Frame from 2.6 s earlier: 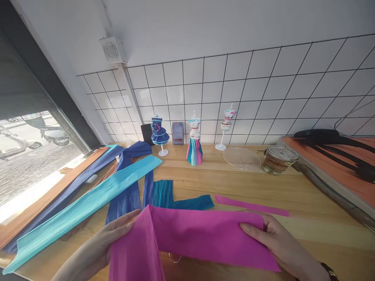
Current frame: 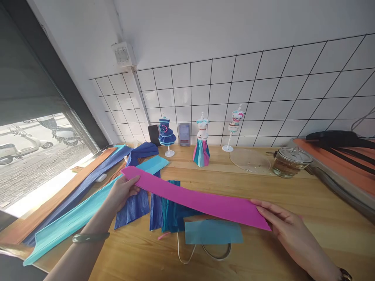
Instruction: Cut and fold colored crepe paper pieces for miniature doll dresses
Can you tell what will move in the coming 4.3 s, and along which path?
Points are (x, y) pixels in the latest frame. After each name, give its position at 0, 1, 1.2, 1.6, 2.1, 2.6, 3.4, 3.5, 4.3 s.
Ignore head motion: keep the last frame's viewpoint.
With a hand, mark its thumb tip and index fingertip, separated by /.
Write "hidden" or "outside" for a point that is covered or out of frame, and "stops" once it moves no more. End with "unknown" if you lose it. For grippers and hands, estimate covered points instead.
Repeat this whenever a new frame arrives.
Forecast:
wide magenta crepe paper sheet: (190, 199) (186, 196) (184, 210) (188, 222) (193, 216) (189, 210) (186, 208) (187, 209) (184, 205)
left hand: (142, 177)/(141, 176) (129, 178)/(127, 175) (130, 187)/(117, 180) (127, 194)/(116, 187) (131, 196)/(126, 189) (136, 201)/(127, 189) (159, 209)/(158, 202) (168, 225)/(168, 220) (185, 234)/(192, 220)
right hand: (257, 207)/(250, 198) (253, 223)/(246, 198) (249, 225)/(240, 216) (246, 222)/(251, 234) (250, 210)/(248, 215) (255, 205)/(256, 191) (245, 247)/(223, 230) (243, 248)/(224, 230) (245, 234)/(231, 218)

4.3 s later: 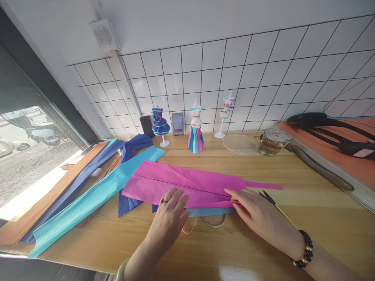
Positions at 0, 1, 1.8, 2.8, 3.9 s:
small light blue crepe paper piece: (208, 212) (210, 217) (217, 205) (208, 197) (202, 191)
thin white tape roll: (213, 219) (218, 228) (241, 225) (310, 196) (310, 196)
left hand: (186, 211)/(191, 198) (191, 197)/(198, 193) (192, 197)/(197, 199) (182, 194)/(195, 192) (201, 194)/(203, 183)
right hand: (237, 202)/(225, 191) (229, 234)/(231, 242) (256, 235)/(263, 241) (228, 191)/(222, 185) (204, 187)/(202, 181)

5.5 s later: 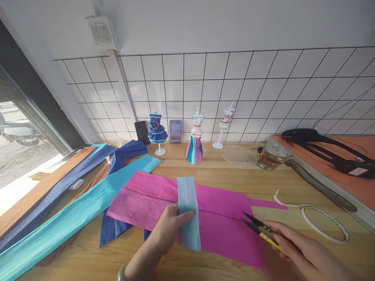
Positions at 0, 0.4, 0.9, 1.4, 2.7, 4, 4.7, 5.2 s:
small light blue crepe paper piece: (189, 212) (191, 219) (195, 219) (198, 222) (191, 215) (209, 239) (212, 233) (210, 231)
black and yellow thread snips: (265, 233) (221, 213) (219, 222) (218, 223) (228, 206) (232, 207) stops
left hand: (196, 212)/(197, 220) (200, 217)/(202, 225) (204, 217)/(206, 228) (207, 221)/(209, 233) (199, 208)/(203, 220) (206, 217)/(205, 228) (209, 224)/(205, 205) (210, 215)/(213, 221)
right hand: (273, 238)/(266, 226) (221, 210)/(219, 223) (219, 218)/(215, 231) (216, 218)/(221, 241) (226, 208)/(221, 205) (219, 224)/(207, 223) (222, 221)/(209, 216) (223, 222)/(208, 218)

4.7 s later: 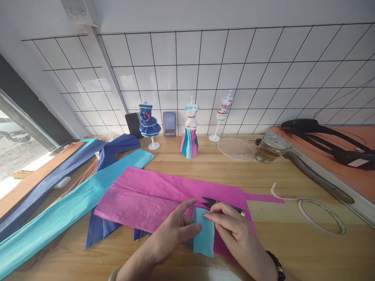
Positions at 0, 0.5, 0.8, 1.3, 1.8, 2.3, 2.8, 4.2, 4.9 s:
small light blue crepe paper piece: (204, 233) (202, 232) (201, 231) (198, 223) (200, 213) (199, 213) (200, 214) (199, 216) (196, 215)
left hand: (201, 224)/(198, 202) (202, 214)/(205, 219) (206, 222)/(207, 220) (202, 217)/(198, 214) (197, 207)/(192, 203) (199, 209)/(197, 222) (198, 210)/(196, 222) (202, 218)/(201, 221) (198, 217)/(199, 212)
right hand: (215, 220)/(201, 216) (216, 221)/(201, 217) (215, 220)/(200, 215) (206, 225)/(202, 201) (206, 218)/(205, 199) (205, 219)/(203, 200) (202, 224)/(205, 198) (207, 232)/(207, 195) (210, 223)/(206, 197)

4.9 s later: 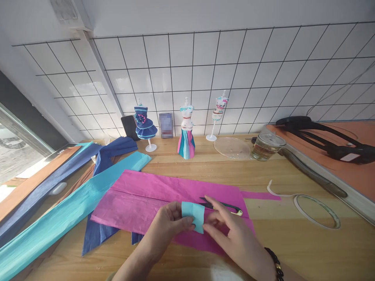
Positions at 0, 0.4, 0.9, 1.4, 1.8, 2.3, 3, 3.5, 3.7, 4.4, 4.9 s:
small light blue crepe paper piece: (193, 215) (188, 213) (185, 212) (190, 217) (193, 222) (194, 222) (194, 222) (193, 222) (193, 223) (196, 224) (196, 226)
black and yellow thread snips: (224, 206) (218, 205) (221, 203) (215, 216) (215, 217) (214, 217) (213, 216) (211, 216) stops
left hand: (195, 218)/(197, 213) (192, 212)/(193, 216) (190, 210)/(191, 210) (199, 219)/(197, 215) (202, 225)/(201, 219) (194, 208)/(197, 225) (195, 209)/(197, 226) (200, 218)/(202, 222) (201, 218)/(202, 222) (203, 221)/(203, 227) (203, 221)/(199, 232)
right hand: (208, 223)/(203, 197) (220, 209)/(212, 205) (219, 206)/(211, 197) (211, 220)/(204, 204) (211, 221)/(203, 204) (212, 221)/(203, 204) stops

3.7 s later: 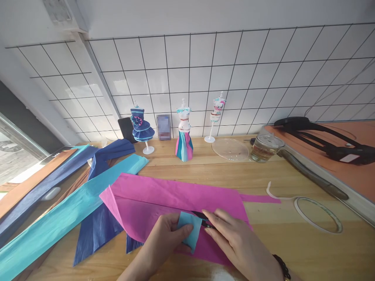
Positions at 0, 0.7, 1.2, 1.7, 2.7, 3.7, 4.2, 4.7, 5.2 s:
small light blue crepe paper piece: (190, 229) (193, 232) (193, 233) (196, 235) (196, 237) (198, 237) (197, 221) (196, 218) (194, 218)
black and yellow thread snips: (209, 223) (209, 225) (207, 224) (206, 223) (203, 222) (216, 218) (218, 212) stops
left hand: (198, 225)/(199, 228) (200, 228)/(200, 234) (200, 228)/(196, 240) (200, 231)/(198, 239) (202, 236)/(199, 243) (204, 245)/(202, 243) (193, 222)/(189, 226) (194, 221)/(190, 221) (192, 219)/(188, 229)
right hand: (211, 229)/(201, 212) (209, 231)/(200, 213) (210, 231)/(200, 212) (211, 232)/(199, 213) (212, 231)/(199, 215) (207, 224)/(204, 204) (210, 217)/(206, 203) (209, 216)/(205, 201) (210, 213)/(209, 200)

